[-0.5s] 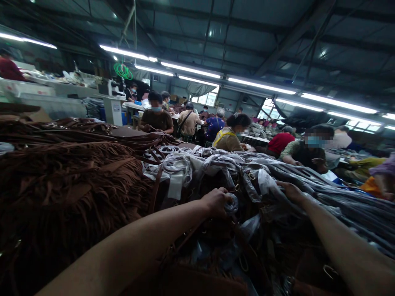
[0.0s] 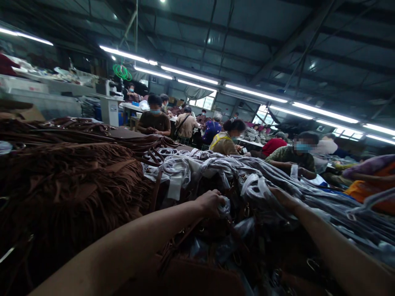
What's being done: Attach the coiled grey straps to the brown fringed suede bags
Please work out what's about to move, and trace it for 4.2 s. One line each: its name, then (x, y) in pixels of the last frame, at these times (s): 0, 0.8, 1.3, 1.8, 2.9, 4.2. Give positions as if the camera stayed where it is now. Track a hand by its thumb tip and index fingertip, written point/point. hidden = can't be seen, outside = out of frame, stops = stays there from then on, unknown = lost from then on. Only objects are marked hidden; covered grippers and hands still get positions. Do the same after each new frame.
coiled grey strap: (223, 206) (218, 210) (216, 207) (207, 203) outside outside
left hand: (221, 219)/(226, 207) (214, 224)/(221, 210) (214, 220)/(218, 206) (209, 214)/(212, 198) outside/(3, 126) (21, 146)/(12, 141)
right hand: (263, 198)/(259, 194) (263, 200)/(253, 187) (258, 208)/(248, 196) (264, 195)/(263, 198) outside (253, 273)/(248, 267)

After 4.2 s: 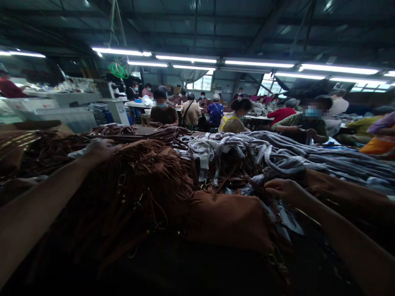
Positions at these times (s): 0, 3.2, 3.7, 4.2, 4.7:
coiled grey strap: (96, 147) (90, 154) stops
left hand: (123, 147)/(115, 145) (175, 249)/(174, 230) (65, 236)/(50, 230) (61, 228)/(34, 220) (111, 233)/(106, 217)

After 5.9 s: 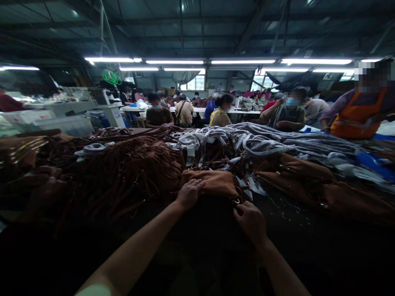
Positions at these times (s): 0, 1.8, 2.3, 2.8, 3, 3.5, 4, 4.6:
brown fringed suede bag: (211, 184) hidden hidden hidden hidden (298, 165) stops
brown fringed suede bag: hidden (142, 149) (140, 144) (171, 164) (179, 168) (208, 177) (214, 184) (210, 188)
left hand: (203, 191)/(206, 180) (125, 145)/(122, 142) (131, 133)/(130, 136) (188, 169)/(187, 168) (191, 180)/(189, 177) (208, 184)/(210, 183) (227, 192)/(229, 194) (180, 197)/(177, 205)

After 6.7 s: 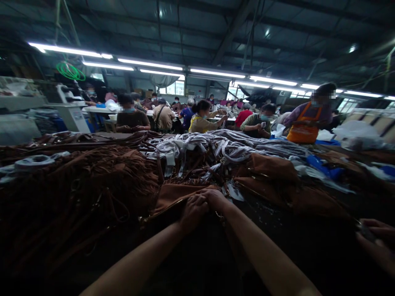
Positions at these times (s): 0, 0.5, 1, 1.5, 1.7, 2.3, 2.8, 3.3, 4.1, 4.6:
left hand: (209, 209)/(210, 209) (206, 205)/(205, 206) (206, 204)/(205, 205) (205, 205)/(206, 205) (205, 204)/(207, 205) (205, 203)/(207, 204) (206, 202)/(205, 202) (202, 191)/(201, 193) (203, 193)/(201, 194) (204, 193)/(204, 194)
right hand: (202, 203)/(195, 199) (241, 175)/(241, 177) (241, 167)/(242, 167) (238, 163)/(239, 162) (213, 195)/(213, 197) (205, 205)/(205, 208) (207, 212)/(205, 205) (202, 194)/(201, 196) stops

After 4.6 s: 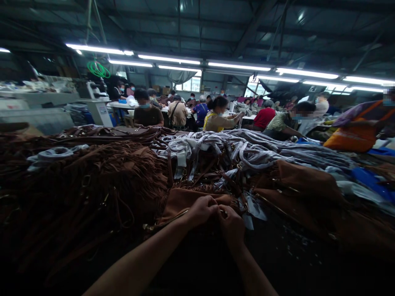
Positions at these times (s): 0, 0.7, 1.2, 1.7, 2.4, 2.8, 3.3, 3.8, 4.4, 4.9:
brown fringed suede bag: (194, 206) (195, 213) (205, 214) (194, 213) (197, 207) (197, 205) (205, 206) stops
coiled grey strap: hidden hidden (216, 151) (204, 167) (176, 184) (185, 180) (185, 196) (185, 197) stops
left hand: (219, 207)/(218, 207) (214, 165)/(215, 166) (218, 155)/(217, 155) (203, 172)/(201, 169) (202, 185)/(197, 181) (200, 184)/(199, 182) (208, 205)/(213, 203) (213, 206)/(214, 207) (215, 200)/(216, 202) (216, 201)/(216, 201)
right hand: (219, 208)/(216, 207) (221, 208)/(218, 209) (220, 211)/(217, 210) (220, 209)/(218, 209) (219, 210)/(218, 208) (220, 208)/(218, 207) (218, 209)/(216, 209) (216, 209)/(215, 209) (223, 203)/(223, 198) (236, 187)/(234, 185)

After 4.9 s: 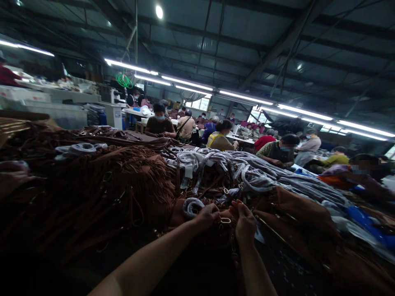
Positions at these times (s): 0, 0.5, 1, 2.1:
right hand: (239, 203)/(237, 201) (228, 210)/(225, 209) (223, 216)/(220, 217) (223, 216)/(219, 218)

